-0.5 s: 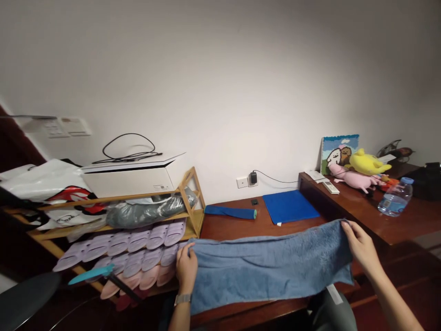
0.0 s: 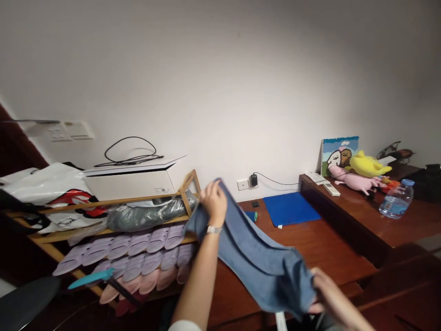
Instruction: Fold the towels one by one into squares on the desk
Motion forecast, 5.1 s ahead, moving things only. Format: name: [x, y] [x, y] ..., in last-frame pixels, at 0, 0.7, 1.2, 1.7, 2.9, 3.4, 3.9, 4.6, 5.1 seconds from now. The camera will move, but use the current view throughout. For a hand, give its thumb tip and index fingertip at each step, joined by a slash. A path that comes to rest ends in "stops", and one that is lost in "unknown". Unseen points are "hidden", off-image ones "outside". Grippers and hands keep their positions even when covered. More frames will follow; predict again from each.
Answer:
gray-blue towel with white lettering: [256, 263] [266, 302] [275, 309] [283, 288] [262, 253] [262, 265] stops
left hand: [221, 188]/[225, 183] [233, 287]/[237, 279] [218, 278]/[220, 280] [196, 267]/[202, 257] [196, 293]/[203, 289] [190, 326]/[198, 317] [191, 313]/[199, 300] [211, 256]/[211, 246] [211, 256]/[210, 245]
right hand: [306, 276]/[304, 278] [290, 283]/[284, 278] [322, 288]/[321, 287] [343, 251]/[347, 250] [332, 270]/[330, 271] [344, 282]/[333, 273] [338, 279]/[329, 270] [296, 243]/[292, 238] [250, 241]/[246, 232]

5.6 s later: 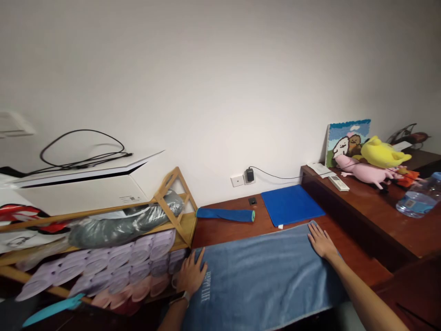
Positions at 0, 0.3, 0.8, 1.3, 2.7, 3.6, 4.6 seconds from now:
left hand: [203, 261]/[204, 249] [206, 258]/[205, 246] [206, 257]/[205, 246] [206, 257]/[205, 245] [207, 257]/[205, 245] [206, 279]/[205, 264] [206, 300]/[205, 282]
right hand: [309, 235]/[308, 226] [308, 233]/[308, 226] [280, 238]/[277, 228] [310, 232]/[310, 224] [304, 228]/[310, 221] [318, 252]/[318, 240] [281, 281]/[279, 261]

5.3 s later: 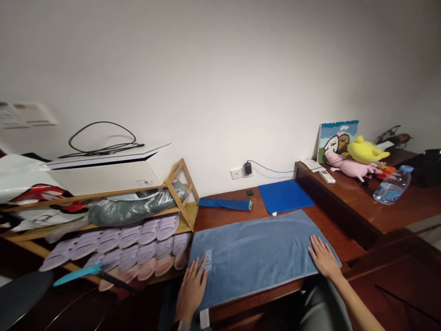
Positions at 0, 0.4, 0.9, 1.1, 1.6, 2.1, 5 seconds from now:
left hand: [205, 272]/[205, 259] [205, 271]/[204, 258] [215, 268]/[214, 253] [221, 266]/[221, 250] [236, 269]/[235, 251] [236, 268]/[234, 251] unknown
right hand: [309, 247]/[311, 236] [316, 247]/[318, 237] [275, 243]/[275, 230] [251, 252]/[250, 238] [246, 259]/[245, 243] [277, 251]/[278, 238] [293, 204]/[291, 200]

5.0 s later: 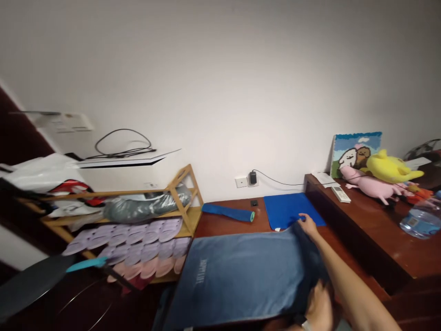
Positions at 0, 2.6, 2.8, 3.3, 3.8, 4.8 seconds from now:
gray-blue towel with white lettering: [254, 274] [173, 291] [161, 294] [180, 286] [200, 280] [238, 290]
right hand: [299, 220]/[297, 216] [196, 223]/[197, 224] [203, 219]/[204, 219] [241, 200]/[242, 200] [259, 205]/[261, 202] [216, 237]/[215, 237]

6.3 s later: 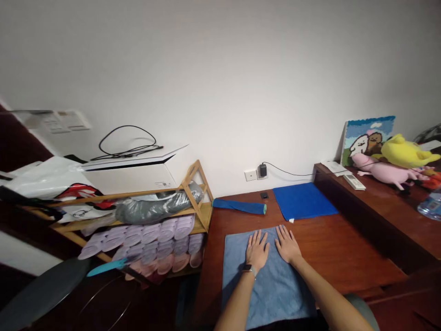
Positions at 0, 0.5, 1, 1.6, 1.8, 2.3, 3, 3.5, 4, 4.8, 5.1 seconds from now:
left hand: [268, 244]/[267, 233] [240, 243]/[238, 232] [271, 239]/[270, 229] [236, 240]/[234, 230] [237, 239]/[234, 228] [271, 259]/[270, 243] [258, 276]/[256, 257] [234, 296]/[231, 275] [252, 294]/[247, 273] [266, 273]/[263, 256] [226, 289]/[222, 272]
right hand: [276, 239]/[277, 228] [276, 238]/[278, 226] [272, 237]/[271, 226] [274, 235]/[275, 224] [275, 235]/[277, 223] [276, 253]/[276, 239] [280, 274]/[279, 254] [283, 280]/[284, 261] [289, 281]/[290, 262] [280, 265]/[279, 249] [280, 266]/[281, 250]

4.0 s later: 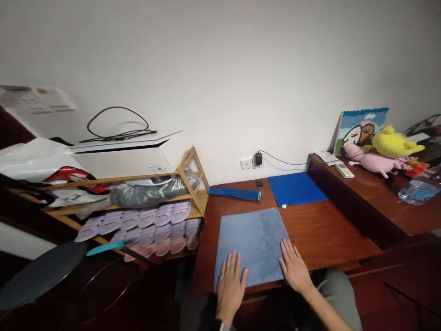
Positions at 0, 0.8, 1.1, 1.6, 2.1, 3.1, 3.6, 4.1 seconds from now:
left hand: [245, 269]/[241, 251] [258, 251]/[256, 237] [221, 265]/[218, 251] [272, 229]/[270, 218] [223, 236]/[220, 226] [261, 236]/[259, 221] [230, 221]/[227, 213] [230, 222]/[226, 213]
right hand: [279, 258]/[280, 242] [271, 244]/[271, 231] [272, 245]/[273, 232] [270, 230]/[268, 219] [268, 229]/[270, 218] [268, 228]/[270, 218] [267, 229]/[269, 219] [263, 215]/[266, 207]

